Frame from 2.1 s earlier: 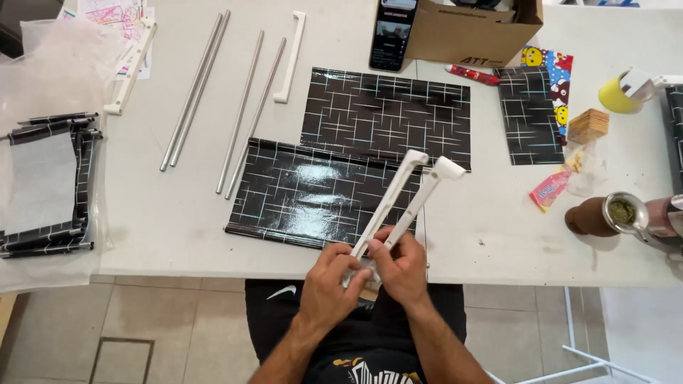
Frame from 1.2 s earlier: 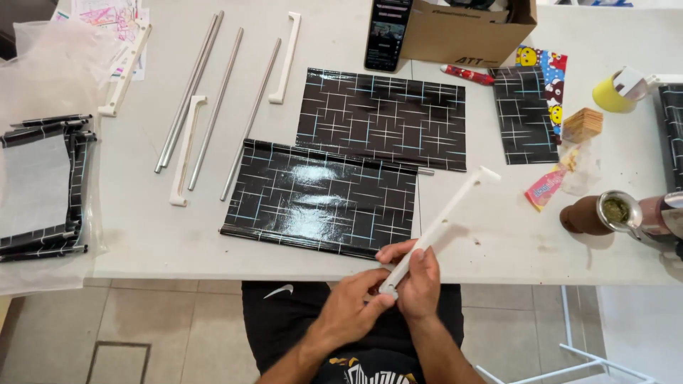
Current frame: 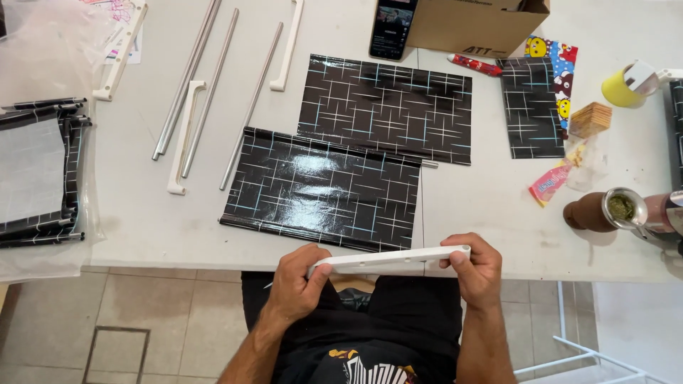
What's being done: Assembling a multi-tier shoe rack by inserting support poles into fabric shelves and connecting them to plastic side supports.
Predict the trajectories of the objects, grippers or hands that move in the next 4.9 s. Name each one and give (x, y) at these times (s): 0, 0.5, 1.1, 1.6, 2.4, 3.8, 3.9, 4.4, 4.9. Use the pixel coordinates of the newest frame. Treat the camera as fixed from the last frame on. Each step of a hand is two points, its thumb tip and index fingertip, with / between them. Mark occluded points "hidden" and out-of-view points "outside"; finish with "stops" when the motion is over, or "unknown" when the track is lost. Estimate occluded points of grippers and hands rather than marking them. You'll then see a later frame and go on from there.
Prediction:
white plastic side support: (391, 257) (377, 265) (376, 264) (372, 267) (469, 241) (444, 226) stops
left hand: (329, 263)/(333, 267) (325, 261)/(326, 264) (327, 256)/(328, 263) (324, 257)/(326, 259) (389, 168)/(392, 150) (401, 164)/(397, 166) (400, 163)/(397, 167) (394, 161)/(393, 167) (395, 163)/(391, 173)
right hand: (455, 251)/(444, 245) (420, 269)/(412, 264) (415, 266)/(409, 256) (414, 270)/(400, 263) (473, 223)/(461, 210) (448, 193)/(456, 166) (448, 193)/(457, 166) (444, 195)/(453, 167) (443, 196)/(452, 168)

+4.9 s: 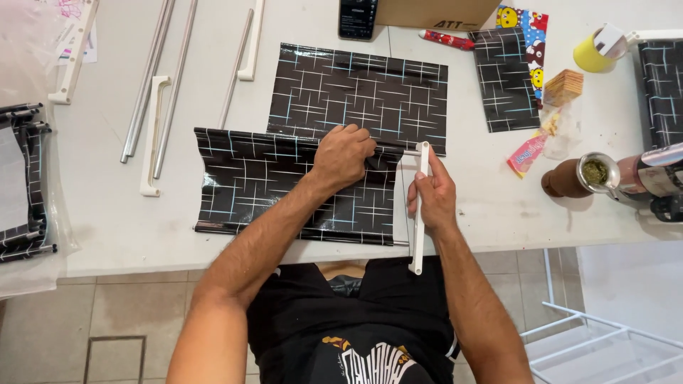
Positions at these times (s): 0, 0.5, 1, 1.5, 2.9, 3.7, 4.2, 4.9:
white plastic side support: (422, 207) (421, 208) (415, 202) (412, 202) (415, 202) (415, 192) (418, 185) (415, 182)
black patterned fabric shelf with poles: (299, 188) (304, 185) (297, 188) (295, 184) (296, 198) (296, 187) (298, 176) (293, 174)
left hand: (370, 145)/(367, 156) (374, 147)/(373, 145) (406, 249)/(399, 244) (404, 246)/(396, 242) (402, 262)/(398, 252) (398, 243)/(401, 242) (397, 238)/(401, 240) (399, 238)/(403, 243)
right hand: (420, 175)/(427, 146) (414, 177)/(422, 146) (408, 181)/(417, 158) (411, 234)/(414, 231) (414, 226)/(422, 213) (413, 209)/(412, 199) (415, 204)/(414, 193) (418, 200)/(411, 192)

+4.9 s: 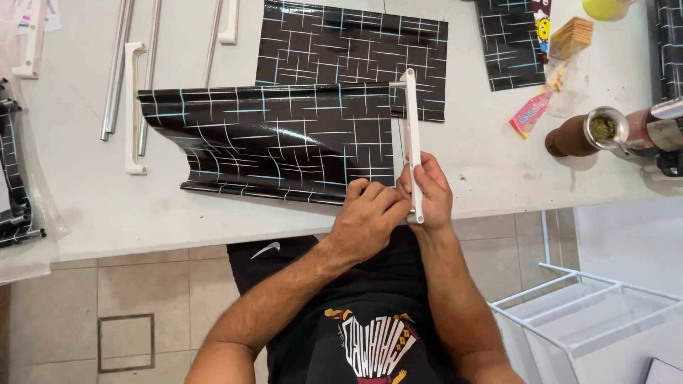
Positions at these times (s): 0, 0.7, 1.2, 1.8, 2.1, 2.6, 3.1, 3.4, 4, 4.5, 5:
white plastic side support: (414, 146) (427, 145) (428, 148) (404, 182) (328, 184) (328, 182) (320, 185) (286, 213) (238, 176) (236, 161) (236, 161)
white plastic side support: (131, 108) (131, 108) (131, 108) (131, 108) (131, 108) (131, 108) (131, 108) (131, 108) (131, 108) (122, 98) (222, 156)
black patterned fabric shelf with poles: (286, 143) (290, 144) (302, 145) (273, 105) (282, 57) (321, 89) (340, 98) (405, 78) (349, 158) (349, 150) (349, 150)
left hand: (399, 204)/(404, 210) (411, 203)/(401, 213) (405, 215)/(412, 213) (345, 215)/(343, 200) (265, 197)/(261, 194) (274, 179)/(271, 179) (274, 179)/(269, 178) (254, 123)/(257, 107) (240, 119)/(243, 111) (126, 132)/(126, 141) (247, 204)/(245, 206)
right hand: (418, 165)/(410, 157) (421, 168)/(423, 157) (420, 174)/(422, 163) (411, 193)/(421, 179) (414, 175)/(438, 134) (384, 161)/(385, 148) (383, 160)/(383, 150) (381, 196)/(388, 179) (341, 251)/(330, 235) (349, 235)/(344, 221) (363, 225)/(357, 198)

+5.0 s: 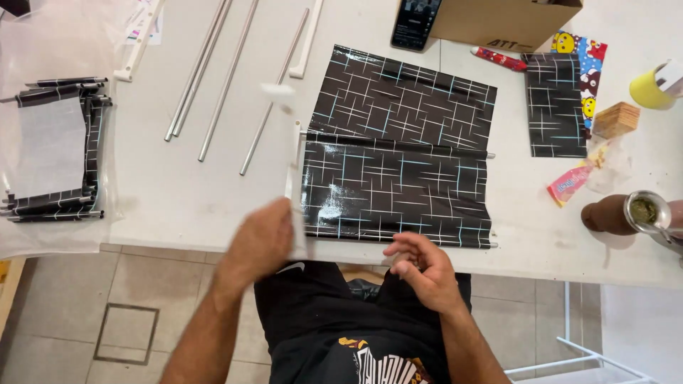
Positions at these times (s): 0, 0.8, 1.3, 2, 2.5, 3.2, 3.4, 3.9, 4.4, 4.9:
white plastic side support: (295, 176) (295, 176) (295, 176) (295, 176) (295, 176) (284, 170) (265, 172) stops
white plastic side support: (288, 176) (439, 261) (440, 252) (449, 253) (459, 245) (514, 254) (524, 253) (531, 261) (517, 257) (498, 221)
black patterned fabric shelf with poles: (396, 190) (396, 190) (396, 190) (396, 190) (396, 190) (385, 191) (366, 192) (367, 194) (366, 194) (358, 198)
left hand: (292, 222)/(289, 223) (384, 280)/(387, 275) (388, 274)/(389, 273) (385, 283)/(399, 267) (384, 275)/(393, 257) (287, 188)/(279, 185) (263, 186)/(257, 181) (299, 184)/(290, 166) (427, 201)/(429, 182) (436, 166)/(432, 157)
right hand: (397, 262)/(395, 235) (523, 239)/(482, 235) (422, 253)/(418, 249) (477, 243)/(463, 236) (467, 246)/(454, 239) (525, 244)/(518, 238) (536, 243)/(535, 231) (538, 241)/(576, 216) (551, 218)/(536, 193) (499, 170)/(494, 152)

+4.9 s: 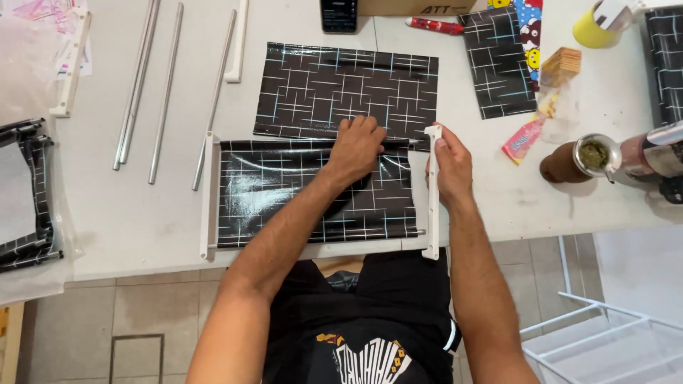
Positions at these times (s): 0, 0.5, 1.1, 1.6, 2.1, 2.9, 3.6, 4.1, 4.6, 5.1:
white plastic side support: (207, 195) (207, 195) (207, 195) (207, 195) (207, 195) (207, 195) (195, 181) (188, 174) stops
white plastic side support: (433, 193) (431, 194) (428, 195) (427, 196) (425, 187) (427, 191) (429, 173) (428, 170) stops
black patterned fabric shelf with poles: (315, 193) (318, 192) (313, 187) (316, 186) (314, 179) (316, 183) (309, 178) (304, 172) stops
left hand: (385, 147)/(380, 139) (396, 136)/(385, 142) (389, 136)/(386, 148) (390, 136)/(391, 147) (425, 245)/(428, 223) (414, 238)/(411, 235) (419, 225)/(419, 224) (418, 221)/(418, 216) (423, 243)/(418, 221) (425, 242)/(416, 217)
right hand: (441, 140)/(435, 123) (432, 143)/(426, 127) (427, 147)/(427, 132) (427, 146)/(425, 133) (417, 154)/(434, 130) (421, 242)/(428, 231) (437, 207)/(430, 205) (440, 198)/(431, 200) (438, 201)/(433, 200) (432, 205)/(428, 204)

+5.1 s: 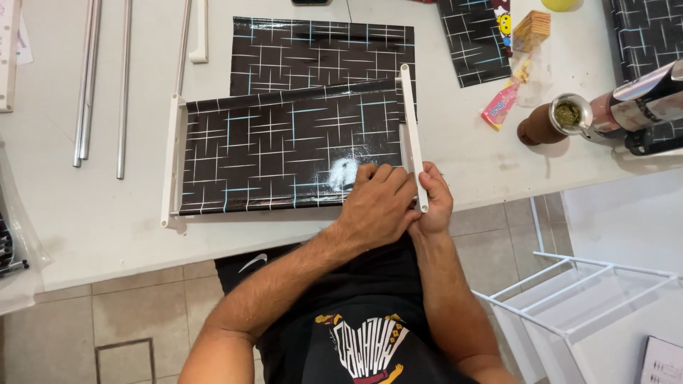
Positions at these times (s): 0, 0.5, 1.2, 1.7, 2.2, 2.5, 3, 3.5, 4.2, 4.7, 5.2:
white plastic side support: (171, 160) (169, 167) (182, 123) (183, 125) (183, 126) (183, 127) (196, 130) (204, 142) (189, 186) (167, 185) (156, 218)
white plastic side support: (414, 139) (411, 144) (421, 144) (424, 143) (423, 143) (423, 145) (431, 144) (457, 136) (462, 151) (489, 133) (475, 192)
black patterned fabric shelf with poles: (293, 149) (292, 153) (300, 134) (303, 133) (304, 136) (304, 137) (316, 137) (331, 144) (331, 173) (332, 166) (318, 210)
left hand: (419, 213)/(409, 189) (419, 216)/(406, 191) (403, 192)/(408, 187) (406, 190)/(409, 192) (406, 191)/(407, 195) (409, 193)/(407, 198) (411, 196)/(410, 201) (213, 178)/(207, 171) (187, 217)/(214, 229) (153, 224)/(166, 180) (109, 200)/(106, 137)
right hand: (423, 176)/(418, 176) (418, 176)/(408, 174) (422, 172)/(413, 174) (427, 168)/(416, 169) (427, 167)/(415, 168) (428, 169)/(417, 169) (429, 171)/(422, 170) (458, 169)/(447, 169) (467, 179)/(452, 200) (481, 168)/(458, 162) (504, 161)/(523, 106)

